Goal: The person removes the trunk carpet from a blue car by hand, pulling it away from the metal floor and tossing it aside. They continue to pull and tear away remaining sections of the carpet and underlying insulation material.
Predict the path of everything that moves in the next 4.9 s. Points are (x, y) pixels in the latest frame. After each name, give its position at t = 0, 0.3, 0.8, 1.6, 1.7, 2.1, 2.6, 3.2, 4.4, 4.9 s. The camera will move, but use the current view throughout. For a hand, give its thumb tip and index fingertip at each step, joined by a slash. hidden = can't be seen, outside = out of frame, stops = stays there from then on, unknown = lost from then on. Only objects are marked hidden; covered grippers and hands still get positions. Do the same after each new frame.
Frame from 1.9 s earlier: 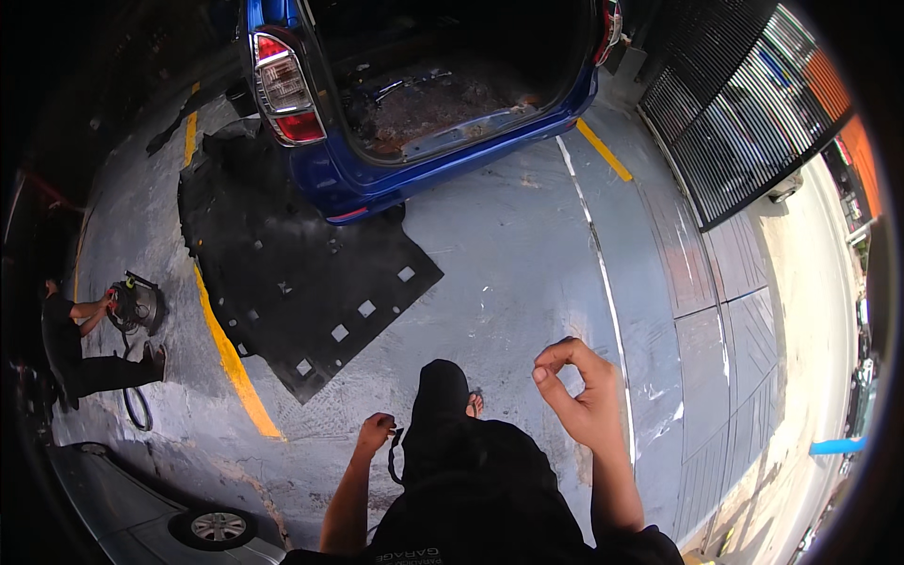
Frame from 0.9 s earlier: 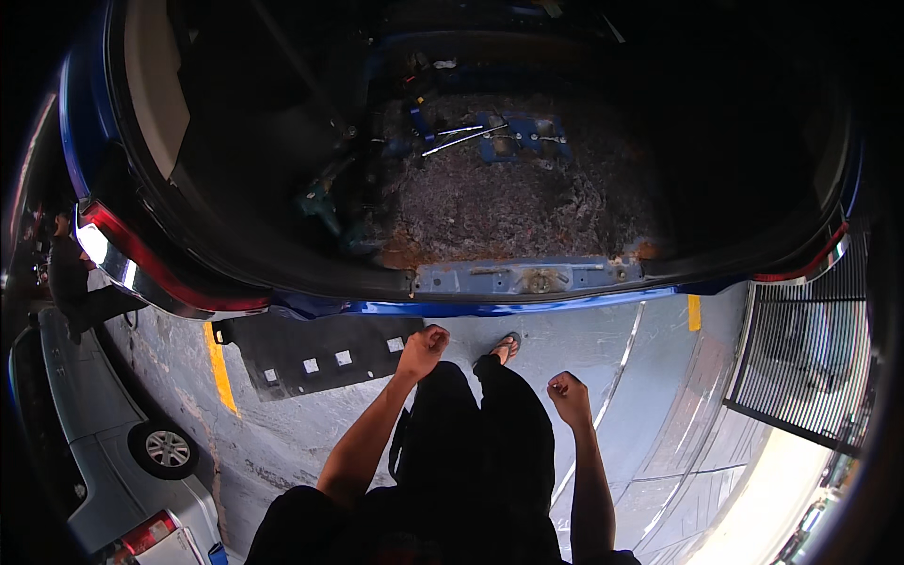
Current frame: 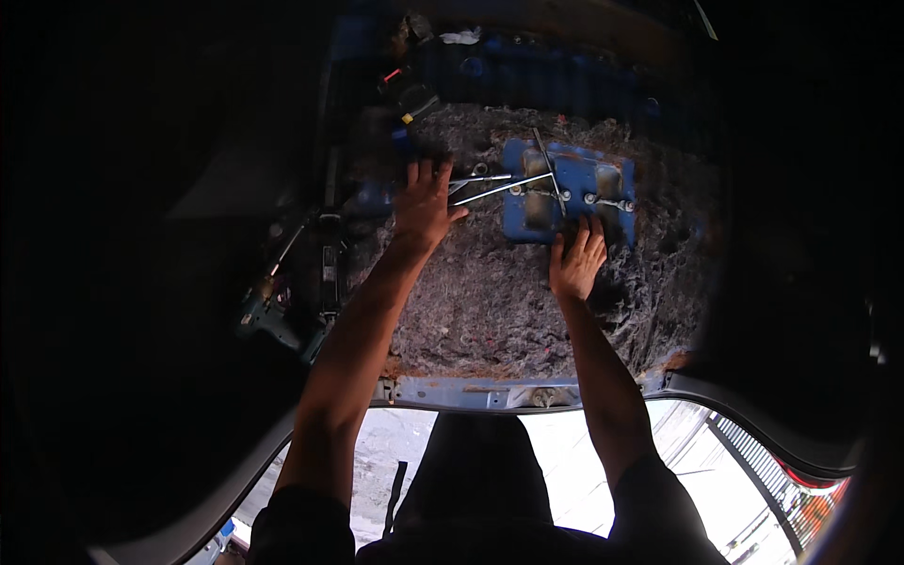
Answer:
bunch of metal T-handle socket wrenches: (487, 185) (473, 184) (458, 189) (370, 43) (374, 44) (384, 52) (409, 27) stops
black tool case with red latch: (408, 93) (408, 93) (408, 93) (408, 93) (408, 93) (408, 93) (408, 93) (418, 71) (411, 66) (411, 66)
left hand: (458, 203)/(449, 158) (453, 204)/(461, 171) (443, 213)/(435, 178) (360, 54)/(345, 52) (362, 57)/(346, 61) (372, 73)/(359, 82) (374, 66)/(353, 64) (433, 90)/(388, 56) (473, 132)/(476, 125) (457, 219)/(458, 209)

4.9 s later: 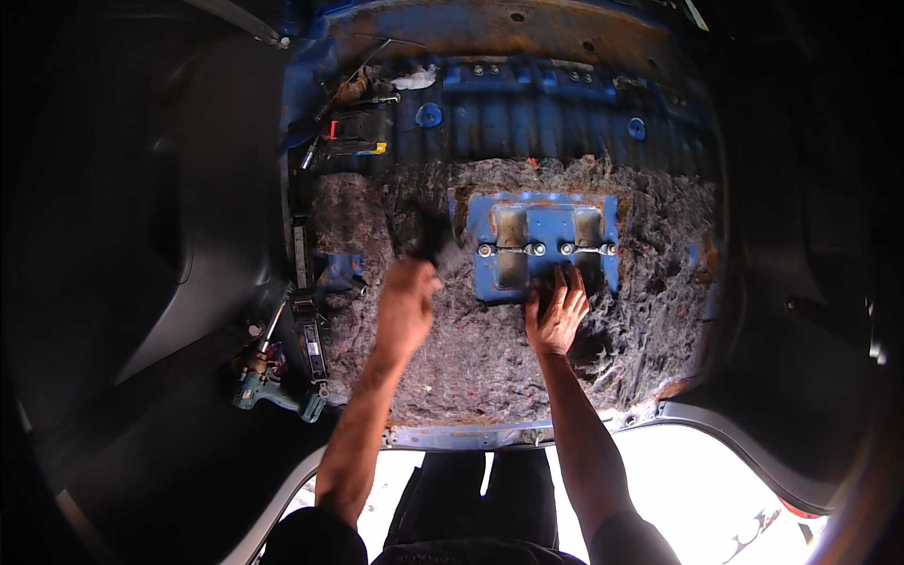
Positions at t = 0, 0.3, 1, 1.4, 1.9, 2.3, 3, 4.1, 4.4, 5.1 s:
left hand: (429, 283)/(428, 275) (409, 239)/(395, 210) (384, 206)/(380, 201) (409, 285)/(403, 278) (371, 196)/(324, 178) (352, 193)/(315, 178) (339, 186)/(318, 193) (364, 235)/(351, 216) (359, 236)/(353, 210) (426, 299)/(410, 285)

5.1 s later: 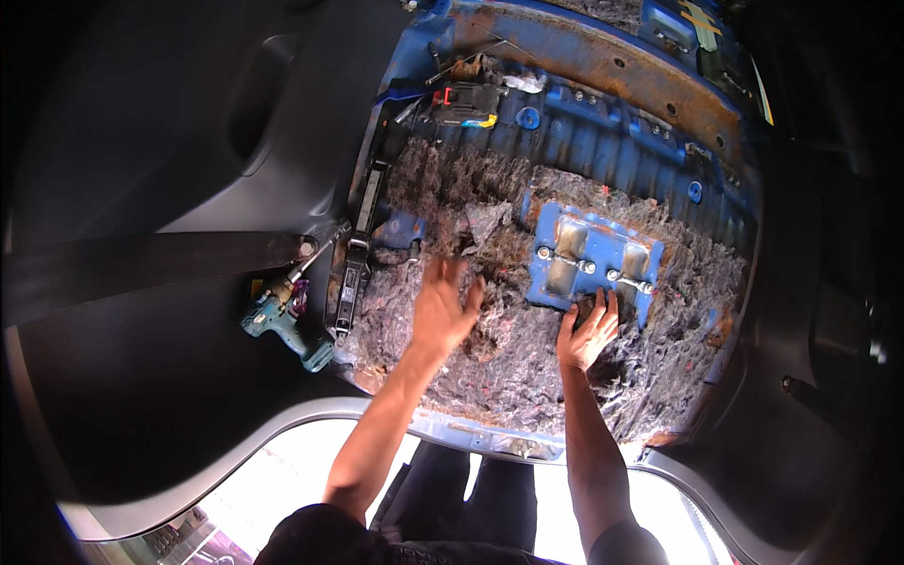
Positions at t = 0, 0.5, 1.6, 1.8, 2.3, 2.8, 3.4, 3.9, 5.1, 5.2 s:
grey felt insulation mat: (530, 318) (530, 316) (528, 315) (526, 314) (523, 316) (527, 315) (525, 309) (527, 312) (517, 299) (513, 304)
left hand: (474, 282)/(460, 265) (419, 256)/(408, 243) (444, 185)/(410, 177) (435, 192)/(424, 194) (446, 289)/(419, 277) (451, 225)/(445, 198) (472, 291)/(470, 272) (416, 265)/(405, 242) (401, 324)/(369, 313) (396, 319)/(371, 311)
right hand: (577, 305)/(602, 288) (578, 305)/(603, 289) (577, 306)/(604, 288) (577, 305)/(604, 288) (576, 305)/(602, 287) (578, 304)/(603, 288) (579, 302)/(605, 287) (580, 302)/(605, 287) (579, 294)/(600, 278) (533, 299)/(548, 275)

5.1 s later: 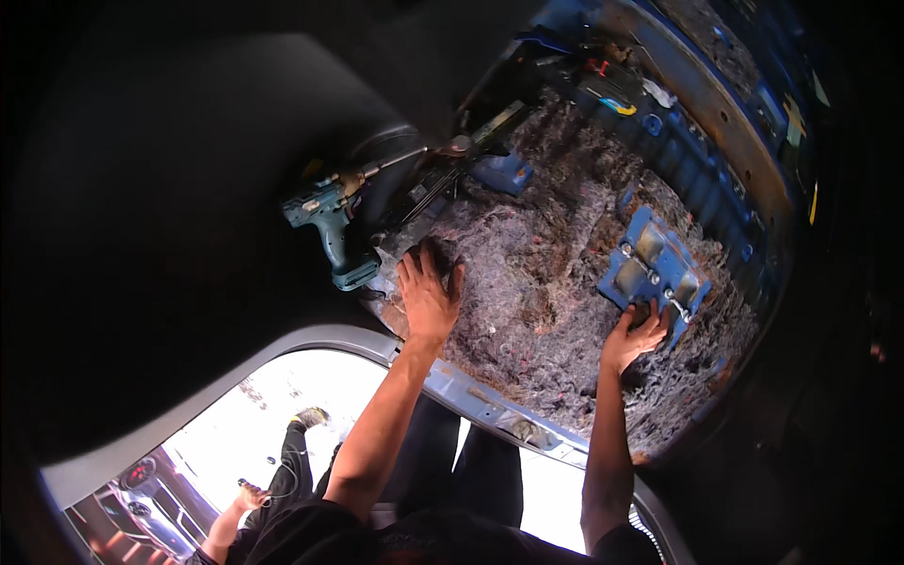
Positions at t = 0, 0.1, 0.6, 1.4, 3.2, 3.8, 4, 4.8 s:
grey felt insulation mat: (572, 282) (565, 285) (557, 282) (543, 304) (556, 304) (561, 304) (566, 305) (573, 295)
left hand: (455, 267)/(423, 243) (451, 260)/(426, 242) (484, 290)/(483, 281) (442, 317)/(436, 293) (510, 285)/(489, 251) (528, 216)/(524, 204) (529, 258)/(536, 249) (534, 236)/(524, 199)
right hand: (634, 299)/(655, 292) (606, 288)/(629, 271) (495, 200)/(495, 189) (502, 214)/(503, 197) (548, 335)/(552, 307) (548, 204)/(536, 197) (558, 251)/(551, 246) (553, 188)/(604, 168)

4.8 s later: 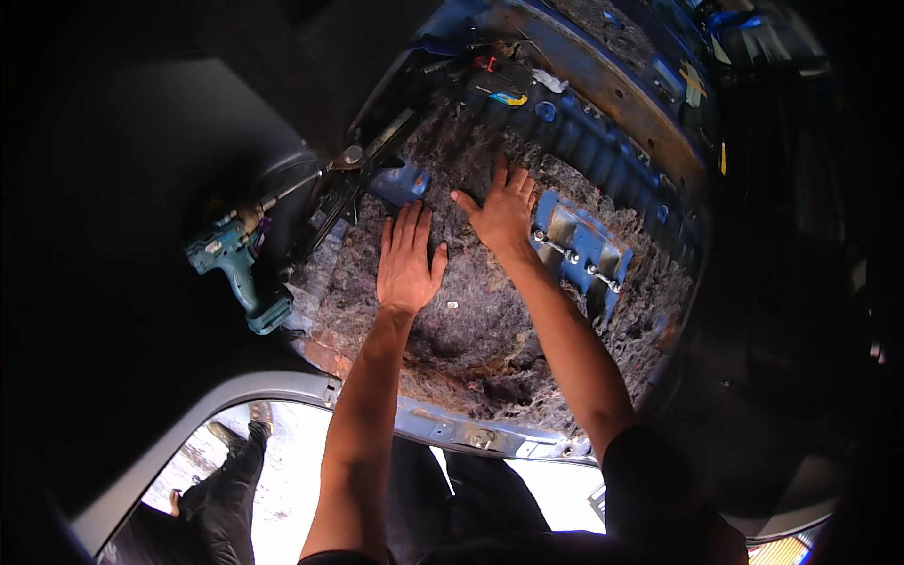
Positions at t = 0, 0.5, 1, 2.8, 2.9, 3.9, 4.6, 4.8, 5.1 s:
grey felt insulation mat: (494, 294) (491, 296) (504, 287) (468, 293) (461, 290) (515, 307) stops
left hand: (443, 243)/(427, 208) (435, 246)/(423, 210) (430, 244)/(421, 212) (433, 241)/(425, 214) (430, 241)/(424, 213) (443, 257)/(428, 213) (438, 263)/(429, 219) stops
right hand: (454, 192)/(502, 162) (471, 214)/(477, 211) (450, 229)/(482, 214) (436, 311)/(463, 255) (430, 310)/(460, 251) (431, 336)/(460, 296) (465, 287)/(470, 287) (439, 344)/(448, 335) (432, 322)/(467, 297)

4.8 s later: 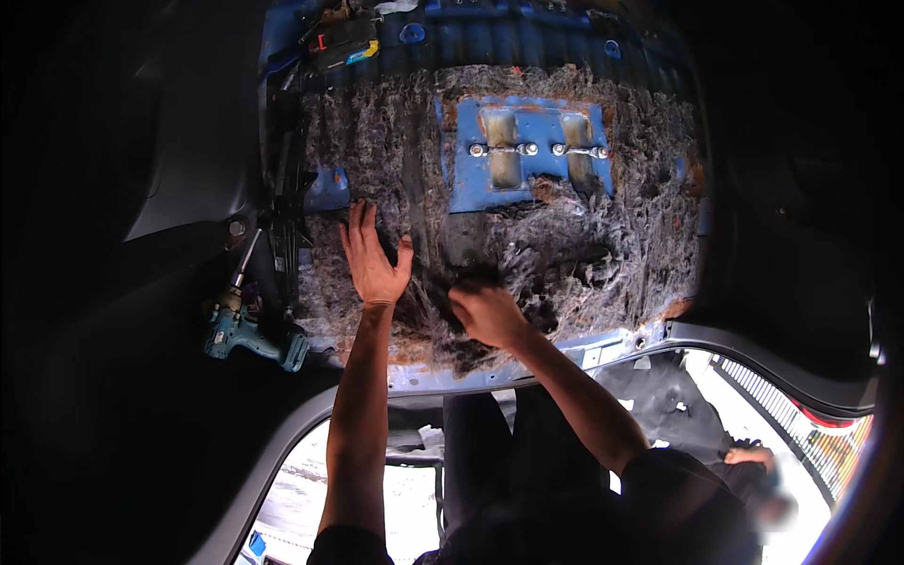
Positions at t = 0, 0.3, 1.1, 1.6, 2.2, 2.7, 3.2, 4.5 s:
grey felt insulation mat: (497, 237) (500, 236) (544, 239) (543, 237) (533, 234) (565, 237) (562, 254) (576, 284)
left hand: (405, 233)/(374, 201) (407, 237)/(374, 205) (399, 232)/(361, 200) (405, 239)/(369, 202) (489, 244)/(483, 198) (487, 213)/(485, 207) (473, 269)/(470, 248) (524, 321)/(549, 293)
right hand: (447, 301)/(451, 288) (433, 283)/(451, 243) (423, 308)/(426, 279) (419, 327)/(421, 325) (540, 205)/(549, 175) (508, 226)/(514, 220) (495, 291)/(500, 265) (452, 488)/(448, 485)

